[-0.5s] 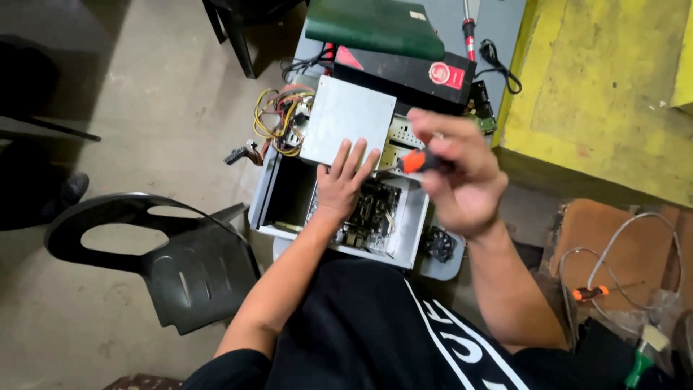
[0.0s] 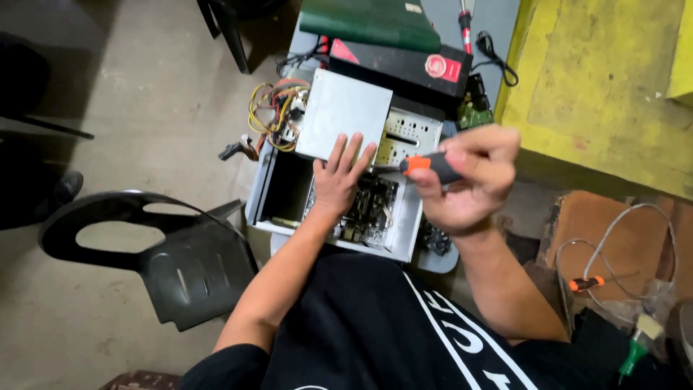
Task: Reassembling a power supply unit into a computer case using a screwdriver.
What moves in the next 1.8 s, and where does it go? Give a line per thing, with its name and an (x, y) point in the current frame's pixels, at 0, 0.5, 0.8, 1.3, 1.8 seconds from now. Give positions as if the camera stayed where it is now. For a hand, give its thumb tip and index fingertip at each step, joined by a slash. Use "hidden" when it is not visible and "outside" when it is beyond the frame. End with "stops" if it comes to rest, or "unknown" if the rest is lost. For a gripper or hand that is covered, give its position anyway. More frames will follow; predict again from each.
orange and black screwdriver: (418, 166) (417, 182) (406, 194) (436, 201) (435, 198)
gray power supply unit with cables: (343, 117) (343, 117) (340, 128) (334, 129) (341, 128)
left hand: (346, 166)/(375, 150) (362, 189)/(331, 166) (352, 156)/(328, 169) (350, 158)/(314, 161) (363, 165)/(314, 160)
right hand: (420, 175)/(455, 162) (432, 201)/(431, 170) (439, 217)/(414, 198) (506, 219)/(455, 198) (504, 206)/(453, 196)

